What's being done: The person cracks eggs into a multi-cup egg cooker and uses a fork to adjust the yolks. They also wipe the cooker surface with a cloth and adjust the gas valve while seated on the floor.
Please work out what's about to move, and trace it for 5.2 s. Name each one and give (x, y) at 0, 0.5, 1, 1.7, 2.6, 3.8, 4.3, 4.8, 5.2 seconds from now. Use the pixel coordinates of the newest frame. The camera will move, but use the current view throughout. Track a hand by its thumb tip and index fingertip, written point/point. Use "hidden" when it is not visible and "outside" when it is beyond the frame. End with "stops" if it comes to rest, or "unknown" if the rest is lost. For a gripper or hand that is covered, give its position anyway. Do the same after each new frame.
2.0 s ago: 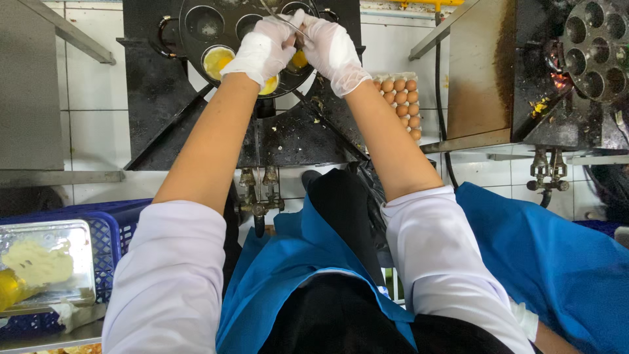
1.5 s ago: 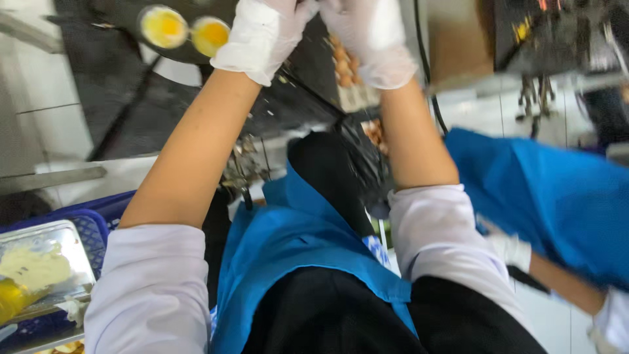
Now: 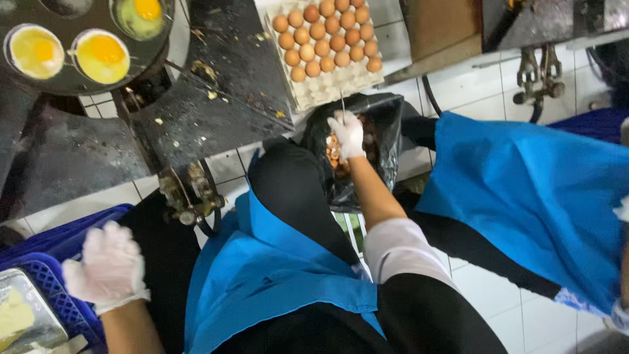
metal fork: (343, 104) hidden hidden (64, 172) (22, 90) outside outside (248, 43) (395, 111)
brown egg: hidden hidden hidden (109, 181) (44, 101) outside outside outside (384, 151)
left hand: (70, 264)/(104, 237) (84, 251)/(131, 228) (93, 240)/(139, 224) (58, 172)/(95, 154) outside/(9, 75) outside outside (183, 19)/(188, 13) (375, 140)/(381, 115)
right hand: (328, 118)/(338, 119) (293, 81)/(301, 75) (319, 73)/(327, 75) (126, 210)/(133, 198) (55, 140)/(57, 119) outside outside outside (397, 138)/(397, 126)

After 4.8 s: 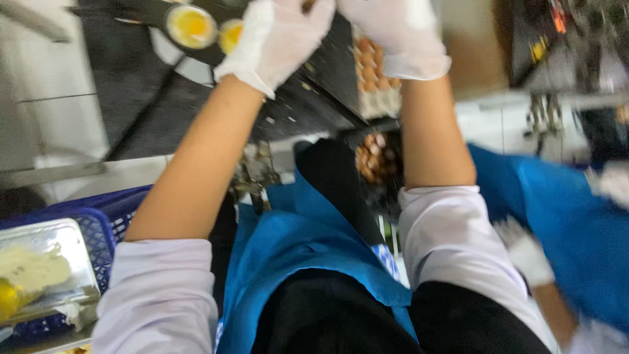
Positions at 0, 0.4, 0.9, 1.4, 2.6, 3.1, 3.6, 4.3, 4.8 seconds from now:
metal fork: (352, 55) (449, 127) (377, 99) hidden (251, 110) (239, 127) (245, 45) outside outside
brown egg: (308, 6) (442, 156) hidden hidden hidden hidden hidden hidden hidden
brown egg: hidden hidden hidden hidden (231, 116) (230, 107) (225, 62) outside outside
left hand: (338, 27)/(338, 24) (437, 146)/(444, 127) (168, 194)/(159, 180) (156, 200)/(145, 186) (197, 104)/(227, 88) (193, 97)/(221, 84) (189, 43)/(213, 32) outside outside
right hand: (372, 21)/(377, 17) (449, 150)/(448, 140) (369, 101)/(373, 94) (358, 84)/(360, 87) (278, 144)/(272, 133) (279, 157)/(265, 140) (254, 82)/(257, 68) outside outside

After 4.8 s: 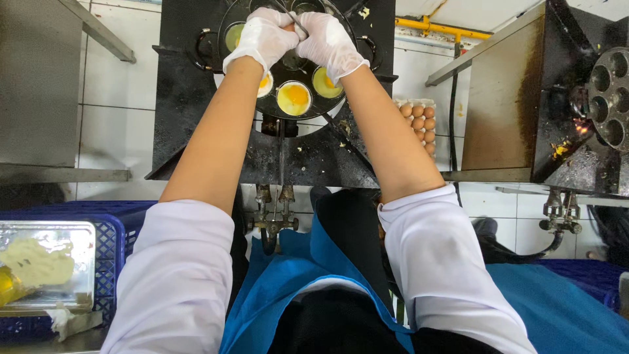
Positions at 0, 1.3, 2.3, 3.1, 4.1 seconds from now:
metal fork: (293, 18) hidden hidden hidden (285, 193)
brown egg: hidden hidden hidden (413, 174) (271, 170)
left hand: (300, 34)/(300, 22) (436, 144)/(429, 134) (177, 235)/(173, 220) (321, 202)/(327, 178) (248, 157)/(266, 144)
right hand: (299, 49)/(303, 36) (451, 146)/(454, 144) (383, 143)/(389, 142) (419, 191)/(429, 176) (307, 222)/(302, 203)

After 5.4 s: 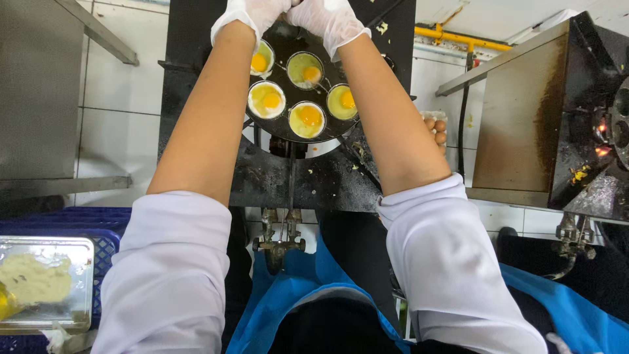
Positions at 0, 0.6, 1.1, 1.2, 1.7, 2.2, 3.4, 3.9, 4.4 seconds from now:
metal fork: hidden hidden hidden (504, 180) hidden hidden hidden (325, 225) (329, 199)
brown egg: hidden hidden (413, 108) (474, 179) hidden hidden hidden hidden hidden
brown egg: hidden hidden hidden hidden hidden hidden (416, 204) (299, 184) (311, 170)

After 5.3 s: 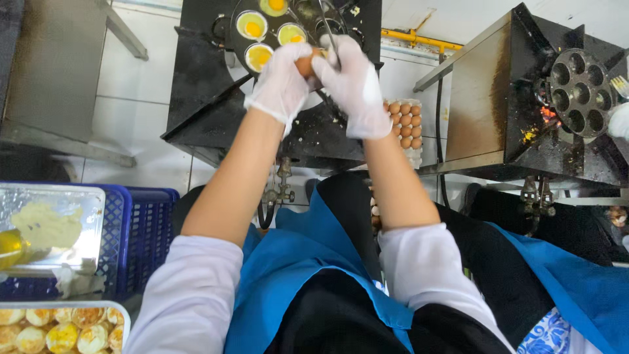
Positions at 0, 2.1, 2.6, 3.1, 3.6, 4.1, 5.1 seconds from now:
metal fork: (330, 37) hidden hidden hidden hidden (443, 118) (348, 120)
brown egg: (309, 64) hidden (454, 175) hidden hidden hidden hidden
brown egg: hidden hidden hidden hidden hidden (413, 129) (291, 103)

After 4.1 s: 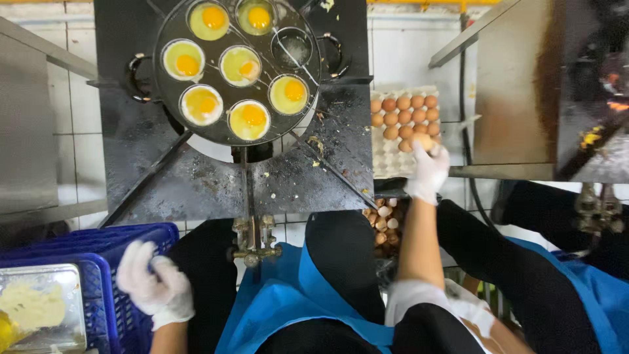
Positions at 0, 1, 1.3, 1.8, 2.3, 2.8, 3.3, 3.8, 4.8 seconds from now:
metal fork: (460, 128) (286, 274) (268, 214) (300, 79) outside hidden hidden hidden (295, 196)
brown egg: (423, 143) (247, 176) (258, 157) (279, 99) (290, 26) (294, 6) (294, 19) hidden hidden
left hand: (158, 253)/(150, 239) (216, 161)/(246, 152) (228, 141)/(251, 135) (267, 66)/(276, 58) (298, 17)/(303, 16) (305, 15)/(308, 10) (289, 23)/(288, 15) unknown
right hand: (416, 140)/(428, 143) (305, 266)/(300, 246) (293, 216)/(289, 203) (294, 97)/(307, 95) (301, 20)/(325, 14) (298, 28)/(299, 12) (307, 26)/(312, 24) unknown

